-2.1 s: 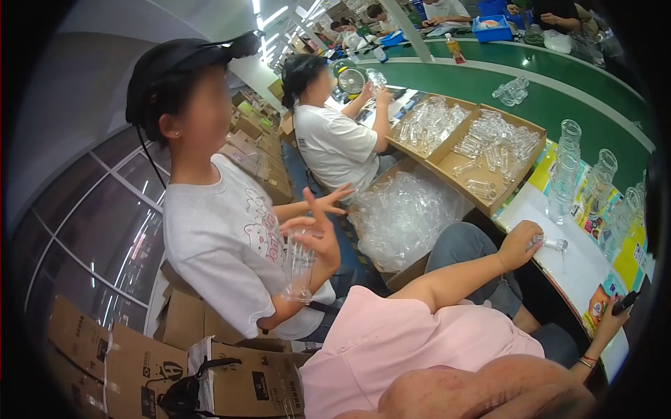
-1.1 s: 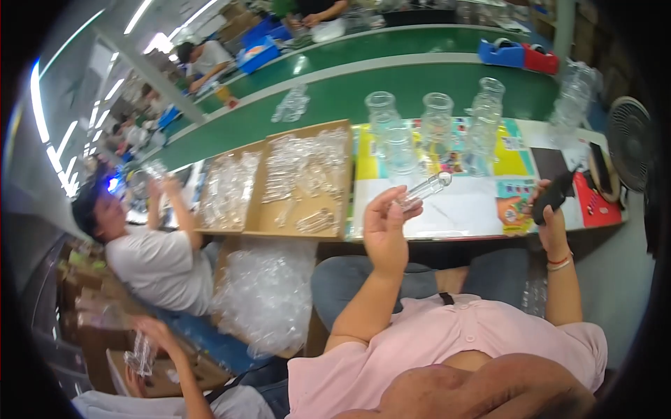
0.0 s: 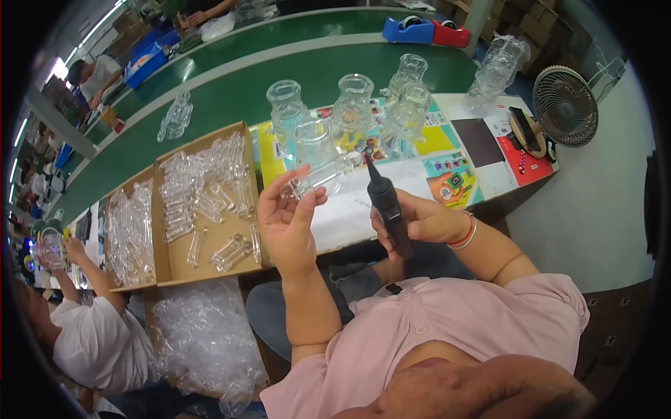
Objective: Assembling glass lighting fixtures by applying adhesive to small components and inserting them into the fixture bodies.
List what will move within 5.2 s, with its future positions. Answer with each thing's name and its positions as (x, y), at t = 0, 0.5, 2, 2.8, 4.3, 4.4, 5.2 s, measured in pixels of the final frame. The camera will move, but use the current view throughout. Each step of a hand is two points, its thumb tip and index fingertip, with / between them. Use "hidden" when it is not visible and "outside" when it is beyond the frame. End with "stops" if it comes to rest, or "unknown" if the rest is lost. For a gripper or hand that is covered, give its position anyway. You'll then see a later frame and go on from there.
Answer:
small clear glass stem: (325, 174) (335, 176) (329, 160) (383, 169) (374, 167) (374, 167) (372, 177)
black glue bottle: (389, 209) (437, 165) hidden (466, 147) (443, 166) (444, 166) (443, 209)
left hand: (312, 195)/(291, 171) (328, 193)/(307, 168) (347, 171)/(324, 146) (374, 191)/(355, 168) (373, 199)/(349, 181) (374, 200)/(350, 181) (371, 198)/(356, 176)
right hand: (416, 232)/(373, 211) (459, 175)/(444, 141) unknown

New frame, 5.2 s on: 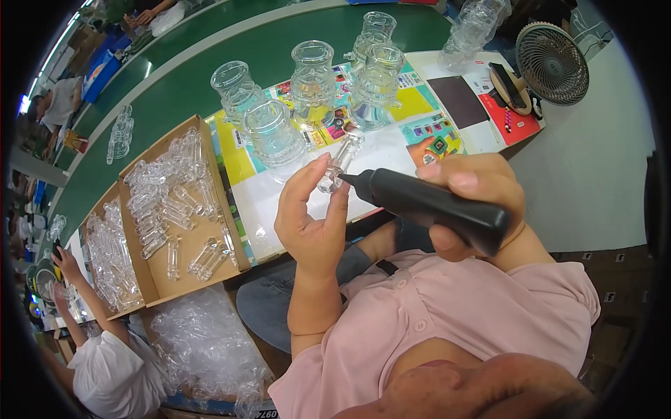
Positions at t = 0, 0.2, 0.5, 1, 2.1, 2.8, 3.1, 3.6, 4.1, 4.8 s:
small clear glass stem: (342, 160) (358, 173) (371, 193) (361, 185) (351, 189) (268, 192) stops
black glue bottle: (432, 205) (441, 220) (450, 231) (436, 247) (423, 134) (456, 131) (446, 131) (443, 135) (453, 134) (451, 187)
small clear glass stem: hidden hidden hidden (203, 256) (203, 256) (203, 256) (203, 256) (231, 203) (347, 165) (339, 172)
left hand: (343, 185)/(322, 164) (351, 194)/(323, 165) (356, 210)/(327, 175) (352, 206)/(319, 179) (354, 195)/(326, 169) (250, 195)/(236, 185) (197, 258)/(185, 248) (232, 229)/(207, 220) (346, 198)/(312, 183) (348, 219)/(303, 210)
right hand: (424, 234)/(449, 180) (436, 249)/(482, 211) (447, 270)/(497, 234) (433, 280)/(478, 265) (440, 114)/(416, 109) (461, 115)/(438, 113) (452, 116)/(429, 113) (454, 113)/(427, 109) (479, 103)/(444, 94) (484, 205)/(462, 122)

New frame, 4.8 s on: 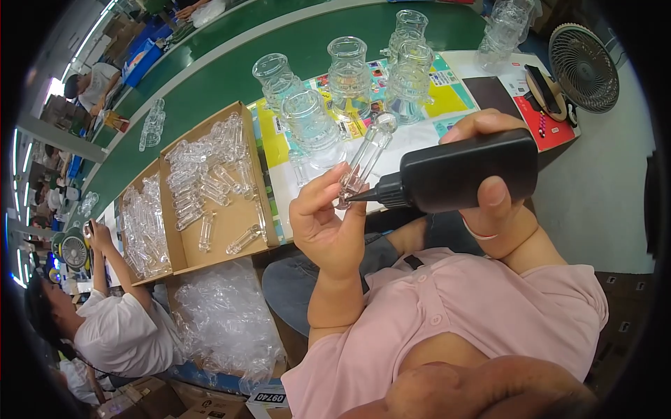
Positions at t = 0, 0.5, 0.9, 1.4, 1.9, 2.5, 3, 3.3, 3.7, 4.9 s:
black glue bottle: (461, 172) (461, 193) (458, 163) (465, 176) (456, 238) (468, 244) (468, 238) (457, 248) (452, 254) (491, 101)
small clear glass stem: (366, 157) (362, 158) (371, 156) (380, 159) (378, 166) (394, 195) (369, 202) (385, 197) (365, 176) (393, 197)
left hand: (371, 201)/(330, 189) (365, 196)/(339, 193) (366, 196)/(345, 192) (372, 196)/(360, 188) (370, 195)/(361, 177) (381, 214)/(356, 175) (373, 222)/(352, 171) (372, 213)/(346, 173) (365, 204)/(339, 183) (393, 202)/(377, 175)
right hand: (492, 191)/(476, 113) (464, 222)/(482, 142) (474, 173)/(467, 108) (465, 220)/(466, 121) (442, 278)/(475, 212) (473, 286)/(502, 242) (479, 265)/(500, 248) (471, 252)/(485, 259) (454, 279)/(483, 271) (499, 105)/(490, 98)

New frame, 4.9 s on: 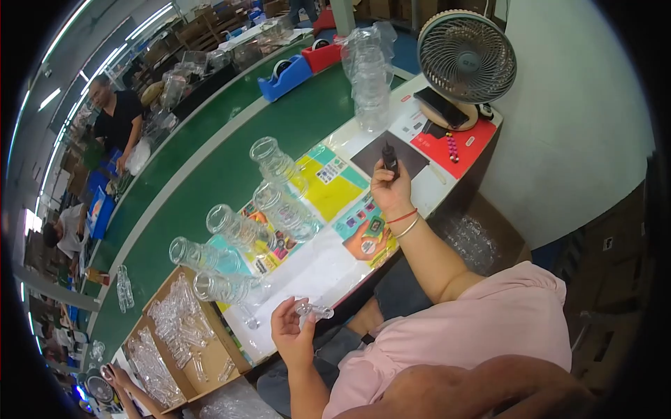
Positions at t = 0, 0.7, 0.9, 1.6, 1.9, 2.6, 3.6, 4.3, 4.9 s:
small clear glass stem: (313, 311) (321, 309) (343, 304) (347, 287) (352, 275) (339, 304) (351, 333) (345, 340) (340, 345)
large ribbed glass fixture body: (229, 289) (229, 289) (229, 289) (231, 287) (282, 280) (281, 315) (315, 324) (352, 324) (291, 341)
left hand: (314, 316)/(294, 300) (308, 311)/(304, 294) (332, 303)/(332, 288) (243, 303)/(208, 286) (305, 294)/(259, 278) (318, 353)/(254, 320) (359, 365)/(298, 337) (371, 353)/(328, 338) (336, 372)/(258, 347)
right hand: (399, 159)/(385, 159) (408, 178)/(373, 181) (357, 291)/(332, 276) (350, 268)/(333, 258) (358, 252)/(340, 239) (340, 290)/(321, 275) (342, 291)/(299, 278) (350, 332)/(331, 324) (288, 300)/(274, 324)

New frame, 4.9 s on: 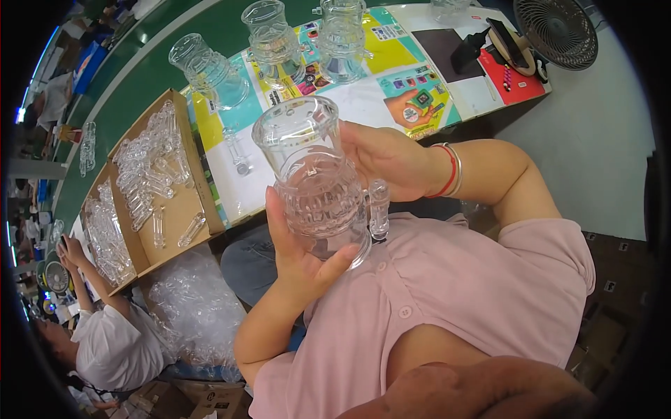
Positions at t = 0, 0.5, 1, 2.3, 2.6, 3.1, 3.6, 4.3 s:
small clear glass stem: (379, 208) hidden hidden (237, 188) (240, 169) hidden hidden hidden
large ribbed glass fixture body: (316, 185) (407, 289) (278, 197) (159, 263) (182, 245) (263, 140) (364, 131) (418, 3)
left hand: (356, 249)/(263, 187) (402, 285)/(423, 274) (355, 249)/(267, 195) (234, 299)/(173, 269) (287, 294)/(190, 277) (337, 230)/(322, 206) (326, 214)/(327, 201) (353, 212)/(354, 195)
right hand: (330, 125)/(290, 160) (441, 238)/(392, 260) (337, 122)/(283, 146) (285, 260)/(258, 250) (291, 253)/(256, 224) (332, 161)/(304, 101) (420, 166)/(402, 111) (434, 27)/(438, 7)

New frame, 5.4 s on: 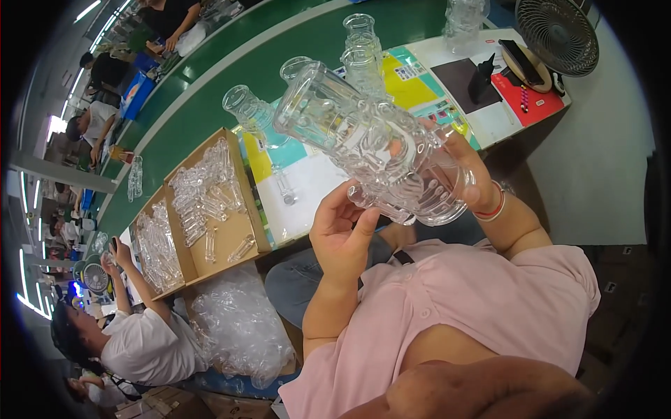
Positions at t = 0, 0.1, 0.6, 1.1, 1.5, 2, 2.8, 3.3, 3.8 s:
small clear glass stem: (284, 185) (284, 185) (284, 185) (284, 185) (284, 185) (284, 185) (338, 213) (354, 210) (389, 222)
small clear glass stem: (380, 204) (378, 202) (357, 165) (343, 175) (327, 246) (310, 292) (301, 286) (319, 278) hidden
large ribbed glass fixture body: (372, 145) (373, 149) (328, 237) (313, 242) (322, 190) (294, 257) (292, 243) (311, 231) (354, 248)
left hand: (378, 214)/(351, 180) (377, 213)/(345, 178) (387, 255)/(314, 198) (364, 261)/(306, 206) (315, 264)/(274, 218) (296, 281)/(289, 252) (291, 274)/(283, 235) (317, 265)/(300, 229) (368, 285)/(353, 238)
right hand: (471, 190)/(422, 120) (463, 211)/(422, 129) (386, 225)/(383, 226) (377, 231)/(368, 233) (394, 228)/(352, 178) (305, 182)/(305, 164) (327, 215)/(311, 204) (351, 195)/(330, 195) (375, 172)/(332, 180)

